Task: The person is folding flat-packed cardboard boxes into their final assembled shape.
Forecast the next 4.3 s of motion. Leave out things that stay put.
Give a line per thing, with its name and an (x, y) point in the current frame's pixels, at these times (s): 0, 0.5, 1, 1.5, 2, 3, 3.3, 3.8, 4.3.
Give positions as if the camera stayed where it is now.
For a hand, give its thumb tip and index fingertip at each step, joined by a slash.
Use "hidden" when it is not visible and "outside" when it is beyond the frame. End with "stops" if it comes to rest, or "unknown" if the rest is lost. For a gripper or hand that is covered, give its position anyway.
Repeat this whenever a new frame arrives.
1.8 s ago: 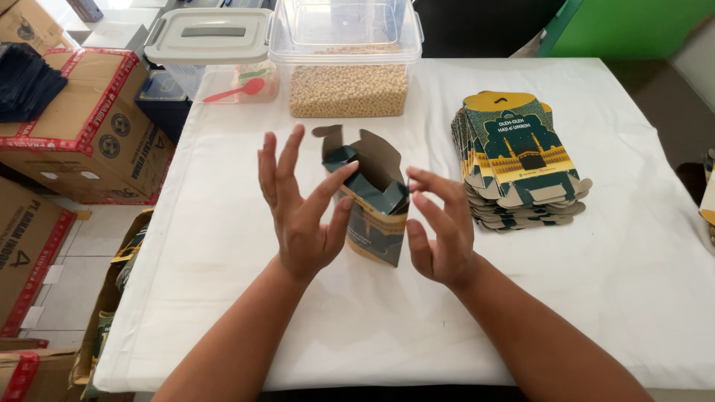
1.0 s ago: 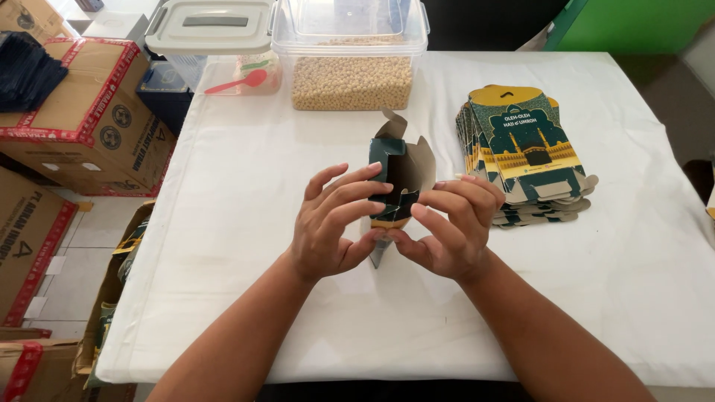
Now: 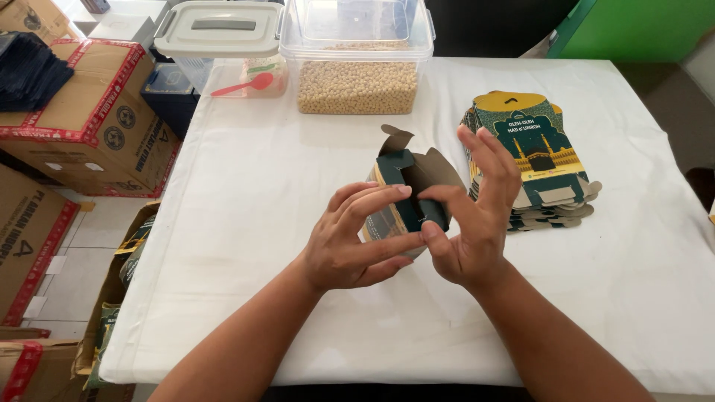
green and yellow printed cardboard box: (404, 203) (407, 209) (404, 208) (394, 203) (395, 207) (392, 204) (386, 196) (401, 193) (401, 203)
left hand: (413, 260)/(426, 241) (393, 232)/(401, 194) (396, 227)/(397, 229) (388, 218)/(381, 216) (376, 211)/(380, 199) (375, 210)/(371, 187) (384, 227)/(381, 200) (390, 217)/(380, 170) (405, 268)/(403, 228)
right hand: (426, 224)/(426, 200) (425, 228)/(403, 211) (414, 234)/(414, 206) (395, 238)/(399, 221) (389, 248)/(396, 222) (393, 247)/(397, 218) (389, 228)/(408, 195) (429, 186)/(422, 170) (412, 248)/(411, 186)

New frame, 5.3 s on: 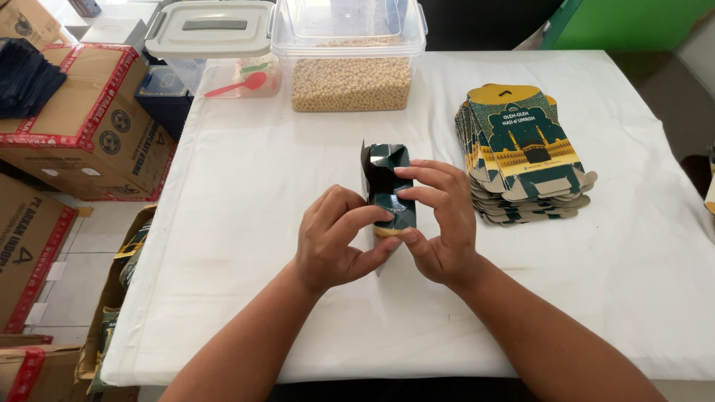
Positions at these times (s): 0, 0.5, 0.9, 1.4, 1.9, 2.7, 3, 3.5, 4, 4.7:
green and yellow printed cardboard box: (388, 197) (383, 182) (395, 176) (401, 177) (401, 179) (400, 178) (398, 178) (381, 184) (376, 187) (386, 171)
left hand: (401, 242)/(390, 213) (385, 206)/(367, 177) (366, 196)/(369, 171) (380, 203)/(389, 183) (388, 209)/(371, 209) (389, 207)/(369, 210) (388, 206)/(369, 198) (383, 203)/(386, 187) (388, 210)/(381, 196) (368, 196)/(352, 167)
right hand: (404, 233)/(399, 195) (414, 235)/(400, 180) (444, 184)/(425, 159) (395, 193)/(405, 193) (390, 196)/(403, 192) (401, 189)/(407, 201) (403, 189)/(392, 179) (404, 194)/(393, 170) (390, 200)/(384, 178) (409, 188)/(419, 160)

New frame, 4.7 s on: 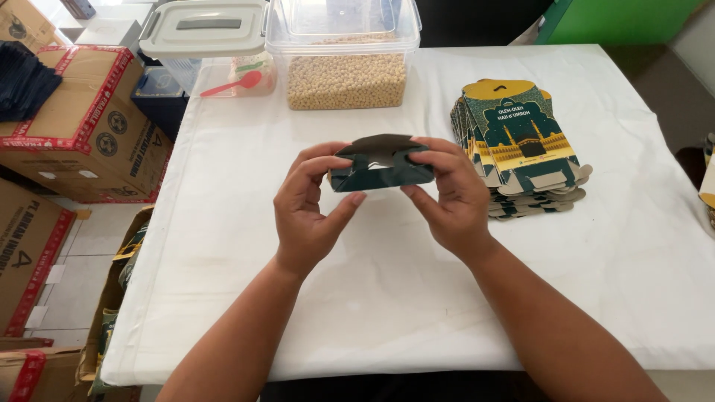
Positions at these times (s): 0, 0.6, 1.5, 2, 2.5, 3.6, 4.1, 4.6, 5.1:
green and yellow printed cardboard box: (381, 168) (371, 178) (393, 211) (375, 191) (385, 190) (385, 188) (382, 177) (378, 195) (388, 203)
left hand: (363, 193)/(347, 164) (340, 180)/(315, 165) (413, 266)/(401, 200) (403, 238)/(370, 196) (405, 235)/(371, 203) (408, 245)/(376, 196) (409, 239)/(380, 180) (352, 213)/(357, 171) (370, 225)/(365, 178)
right hand: (404, 184)/(414, 156) (392, 212)/(430, 159) (440, 271)/(414, 179) (405, 242)/(406, 192) (398, 195)/(416, 156) (399, 191)/(416, 153) (377, 228)/(425, 143) (385, 220)/(422, 168) (392, 236)/(413, 180)

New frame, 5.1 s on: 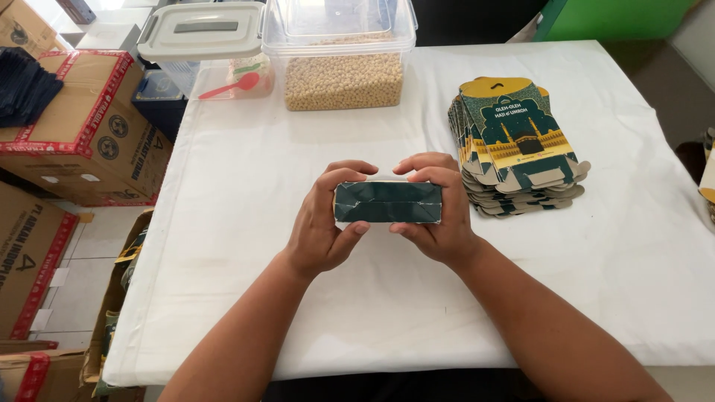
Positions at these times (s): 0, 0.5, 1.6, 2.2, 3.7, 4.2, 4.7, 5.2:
green and yellow printed cardboard box: (387, 201) (381, 194) (382, 191) (381, 184) (367, 189) (363, 195) stops
left hand: (368, 223)/(363, 176) (374, 228)/(364, 186) (372, 231)/(372, 184) (374, 194)/(363, 160) (391, 218)/(337, 134) (329, 186)/(328, 136) (325, 179)/(343, 152) (326, 178)/(348, 162)
right hand: (391, 233)/(411, 178) (382, 227)/(404, 180) (385, 224)/(406, 183) (385, 220)/(416, 157) (396, 202)/(414, 167) (386, 199)/(381, 173) (380, 197)/(379, 171) (380, 195)/(378, 170)

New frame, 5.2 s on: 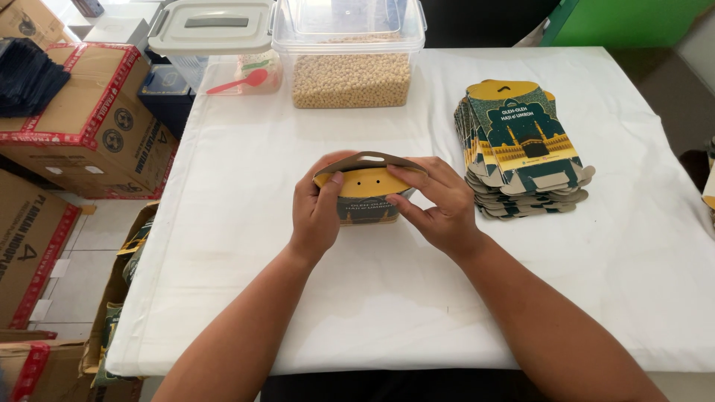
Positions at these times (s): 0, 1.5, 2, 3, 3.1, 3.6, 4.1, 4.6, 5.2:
green and yellow printed cardboard box: (368, 191) (377, 204) (361, 167) (251, 183) (196, 201) (55, 283) hidden hidden hidden
green and yellow printed cardboard box: (525, 135) (525, 135) (525, 135) (525, 135) (525, 135) (525, 135) (525, 135) (525, 135) (533, 104)
left hand: (336, 175)/(358, 159) (364, 220)/(367, 145) (368, 171)/(333, 135) (242, 207)/(232, 177) (196, 233)/(170, 194) (52, 312)/(29, 304) (61, 242)/(74, 222) (385, 198)/(376, 168) (381, 181)/(376, 171)
right hand: (389, 194)/(388, 169) (417, 199)/(377, 172) (394, 173)/(388, 170) (397, 178)/(394, 181) (398, 179)/(394, 182) (394, 183)/(392, 187) (385, 189)/(384, 188) (423, 151)/(433, 140) (545, 124)/(545, 139)

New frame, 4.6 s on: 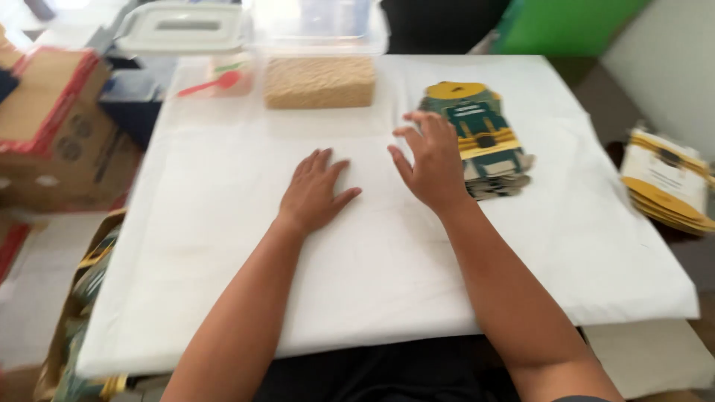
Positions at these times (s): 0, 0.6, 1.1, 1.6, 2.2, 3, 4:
green and yellow printed cardboard box: (477, 128) (482, 103) (335, 182) (337, 149) (325, 157) (355, 178) (350, 180)
left hand: (357, 190)/(347, 164) (352, 174)/(347, 166) (306, 156)/(325, 162) (315, 152)/(313, 151) (352, 198)/(289, 117) (344, 196)/(347, 173) (337, 192)/(333, 183)
right hand: (389, 144)/(397, 134) (493, 119)/(494, 132) (357, 161)/(360, 166) (355, 163)/(350, 148) (364, 207)/(341, 125) (365, 185)/(364, 154) (372, 191)/(385, 179)

